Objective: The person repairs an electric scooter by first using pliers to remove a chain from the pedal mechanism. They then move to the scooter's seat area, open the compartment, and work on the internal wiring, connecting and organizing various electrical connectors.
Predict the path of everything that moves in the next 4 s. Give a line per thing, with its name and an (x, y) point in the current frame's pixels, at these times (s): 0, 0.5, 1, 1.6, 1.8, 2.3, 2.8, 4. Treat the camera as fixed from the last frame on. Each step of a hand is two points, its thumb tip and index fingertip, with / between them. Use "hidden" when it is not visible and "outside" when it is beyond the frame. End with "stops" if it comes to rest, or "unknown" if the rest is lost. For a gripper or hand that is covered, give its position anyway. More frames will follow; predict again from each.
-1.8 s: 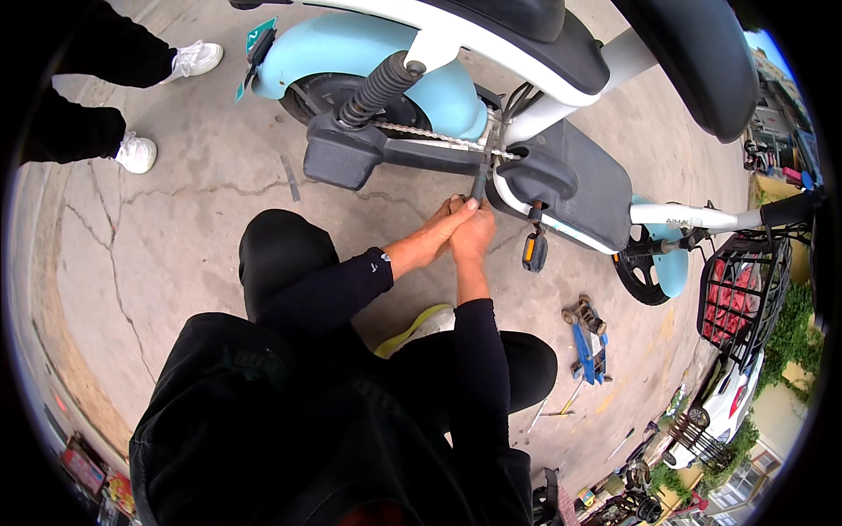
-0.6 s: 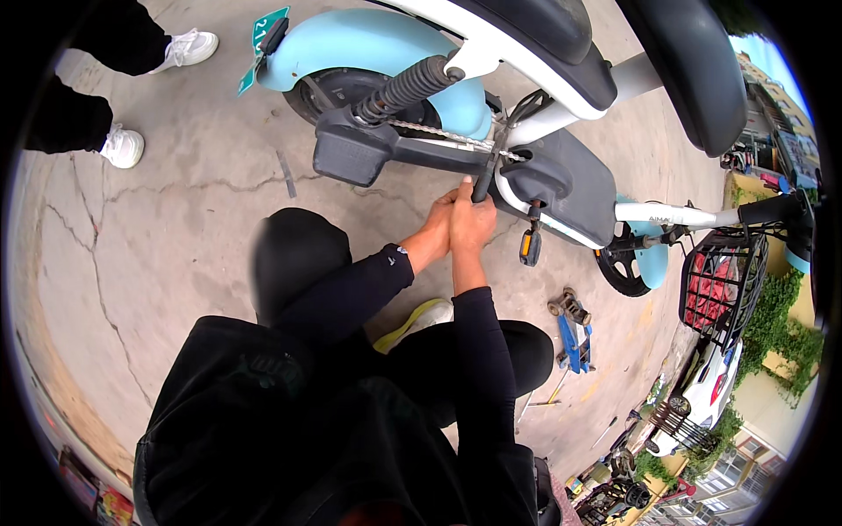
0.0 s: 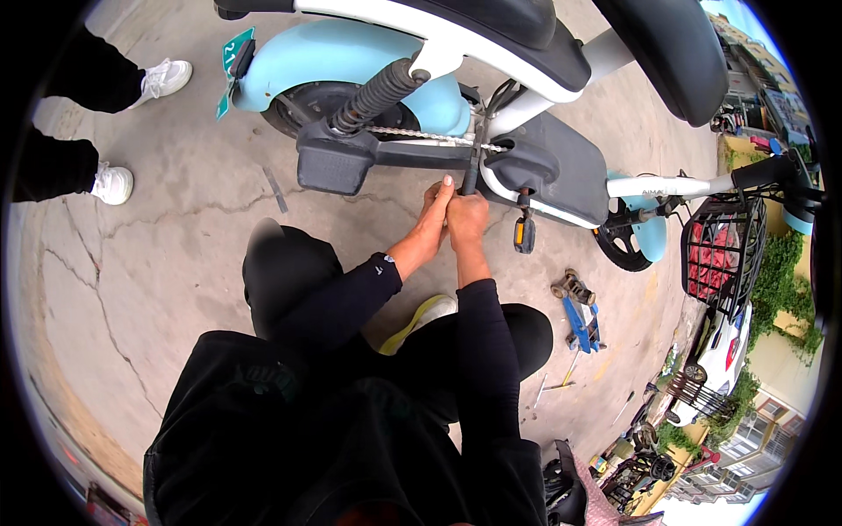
large black-handled pliers: (472, 172) (468, 176) (467, 180) (446, 195) (486, 264) (513, 310) (524, 312) (515, 311)
silver drive chain: (429, 135) (429, 135) (429, 135) (429, 135) (429, 135) (429, 135) (387, 168) hidden
left hand: (442, 179)/(450, 189) (475, 201)/(478, 206) (475, 208)/(463, 211) (418, 198)/(436, 209) (413, 180)/(405, 174) (359, 191)/(347, 176) (279, 172)/(271, 162) (268, 162)/(263, 160)
right hand: (448, 184)/(456, 197) (446, 185)/(453, 199) (445, 193)/(446, 208) (432, 209)/(434, 220) (455, 267)/(448, 274) (489, 325)/(474, 323) (504, 332)/(489, 323) (497, 333)/(480, 322)

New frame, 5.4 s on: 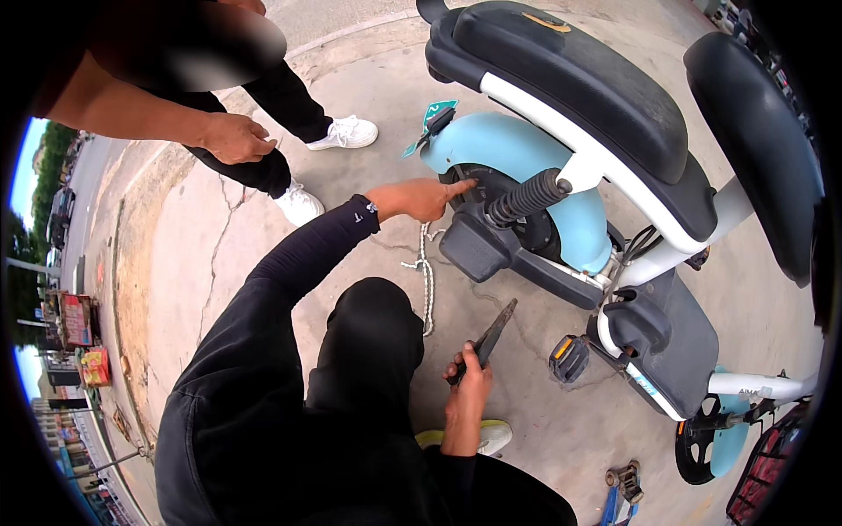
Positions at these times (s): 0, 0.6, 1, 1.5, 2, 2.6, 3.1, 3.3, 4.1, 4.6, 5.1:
large black-handled pliers: (484, 345) (544, 414) (559, 416) (526, 420) outside hidden hidden hidden hidden outside outside
left hand: (437, 212)/(468, 182) (452, 226)/(469, 197) (485, 332)/(485, 318) (436, 433)/(442, 426) (266, 513)/(302, 514) unknown
right hand: (467, 346)/(467, 348) (503, 452)/(513, 424) (528, 451)/(554, 421) (514, 443)/(533, 429) unknown

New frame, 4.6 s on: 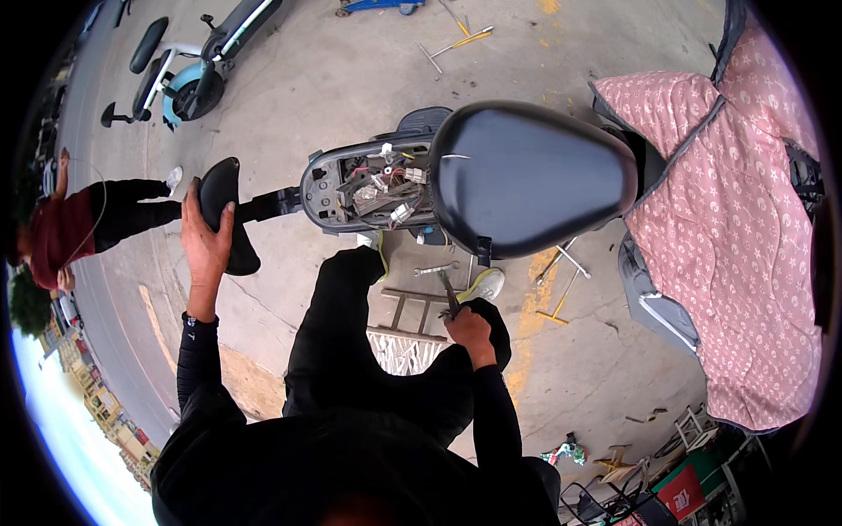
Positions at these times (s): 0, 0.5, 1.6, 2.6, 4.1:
large black-handled pliers: (450, 296) (494, 245) hidden hidden (492, 248)
black cable with yellow wires and white connector: (445, 233) (445, 233) (448, 238) (483, 267) (477, 233)
left hand: (226, 200)/(194, 174) (211, 199)/(186, 173) (419, 293)/(420, 275) (470, 276)/(475, 259) (473, 229)/(478, 228)
right hand: (444, 316)/(462, 315) (499, 257)/(513, 247) (441, 254)/(449, 247) (496, 265)/(496, 247) (492, 226)/(491, 219)

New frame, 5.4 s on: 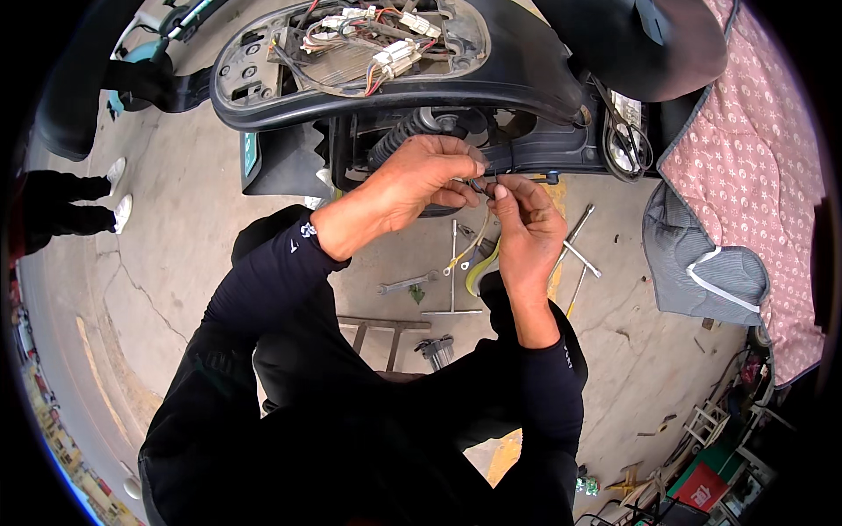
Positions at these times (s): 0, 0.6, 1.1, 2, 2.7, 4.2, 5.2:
black cable with yellow wires and white connector: (484, 191) (482, 201) (482, 204) (486, 203) (483, 238) (517, 200) (511, 185)
left hand: (479, 166)/(481, 167) (480, 179)/(482, 181) (481, 183)/(481, 186) (481, 208)/(483, 205) (482, 234)/(483, 234) (502, 224)/(526, 196) (497, 212)/(519, 189)
right hand: (500, 187)/(499, 181) (492, 193)/(492, 186) (491, 194)/(493, 185) (506, 210)/(495, 186) (499, 230)/(500, 226) (522, 215)/(522, 214) (534, 210)/(542, 193)

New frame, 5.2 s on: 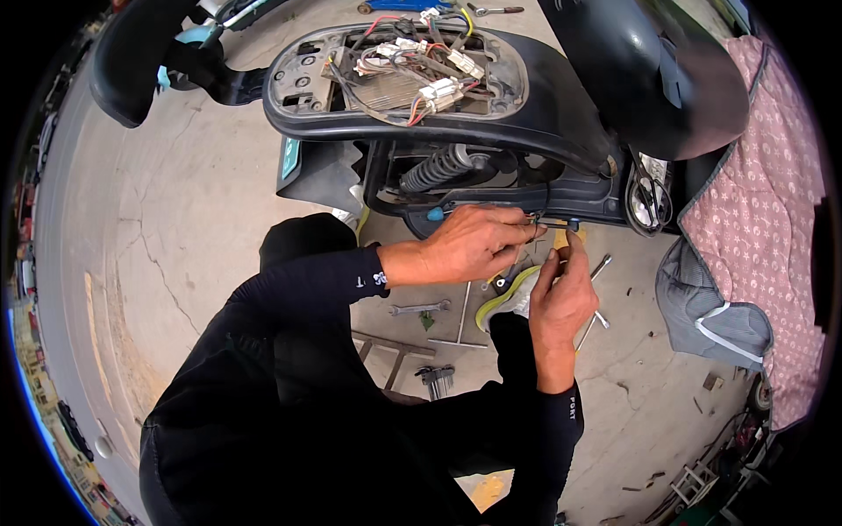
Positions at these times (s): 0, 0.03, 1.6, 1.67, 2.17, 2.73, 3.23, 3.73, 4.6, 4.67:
black cable with yellow wires and white connector: (534, 229) (536, 229) (530, 242) (530, 244) (530, 244) (531, 245) (520, 238) (519, 229) (526, 222) (526, 224)
black scissors: (647, 192) (647, 192) (647, 192) (647, 192) (647, 192) (647, 192) (644, 188) (618, 207) (521, 274) (520, 275)
left hand: (516, 252)/(541, 233) (515, 250)/(540, 230) (507, 248)/(544, 233) (507, 248)/(544, 234) (507, 248)/(543, 236) (508, 250)/(539, 237) (513, 239)/(527, 229) (516, 236)/(527, 228) (518, 235)/(526, 219) (521, 236)/(528, 219)
right hand: (552, 255)/(562, 240) (553, 254)/(567, 233) (536, 253)/(540, 256) (537, 251)/(536, 259) (535, 251)/(538, 257) (536, 257)/(543, 252) (650, 204)/(658, 197) (640, 191)/(664, 184) (506, 277)/(510, 260) (506, 273)/(504, 261)

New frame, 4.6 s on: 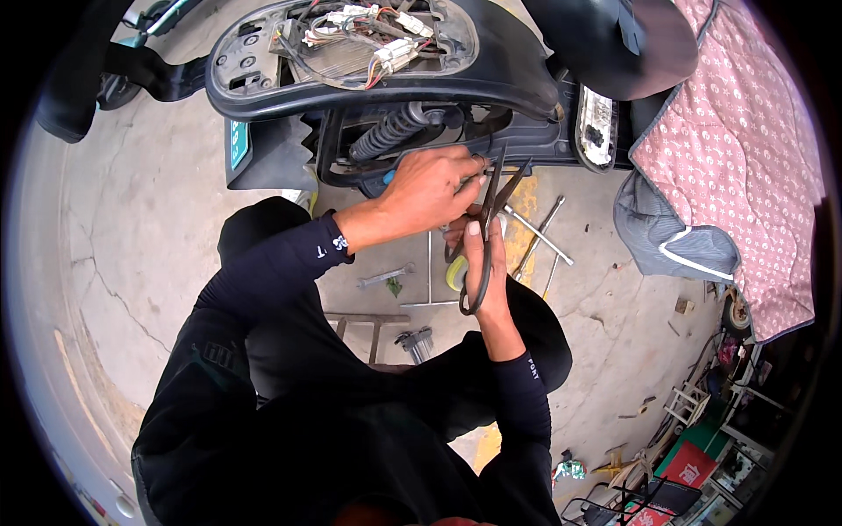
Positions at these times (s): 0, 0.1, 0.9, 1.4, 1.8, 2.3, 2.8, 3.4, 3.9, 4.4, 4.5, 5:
black cable with yellow wires and white connector: (482, 168) (482, 170) (479, 177) (480, 191) (456, 210) (455, 212) (439, 213) (457, 206) (427, 192) stops
black scissors: (488, 217) (488, 218) (490, 213) (507, 220) (604, 137) hidden hidden (602, 138) stops
black electrical tape: (629, 29) (629, 29) (629, 29) (629, 29) (629, 29) (629, 29) (629, 29) (629, 29) (623, 37) (627, 25) (654, 23) (491, 179)
left hand: (476, 182)/(481, 166) (479, 182)/(483, 166) (472, 194)/(478, 170) (475, 198)/(477, 182) (452, 207)/(450, 212) (455, 210)/(452, 226) (444, 205)/(439, 225) (455, 208)/(445, 212) (416, 197)/(413, 188) (406, 191)/(404, 183) (406, 192)/(405, 185) (413, 190)/(418, 181)
right hand: (472, 225)/(471, 208) (471, 220)/(465, 210) (467, 210)/(468, 219) (490, 209)/(480, 227) (597, 135)/(617, 143) (588, 105)/(601, 105) (599, 102)/(607, 104) (582, 144)/(575, 145) (622, 74)/(653, 40) (644, 39)/(650, 35) (674, 31)/(674, 31) (503, 179)/(495, 176)

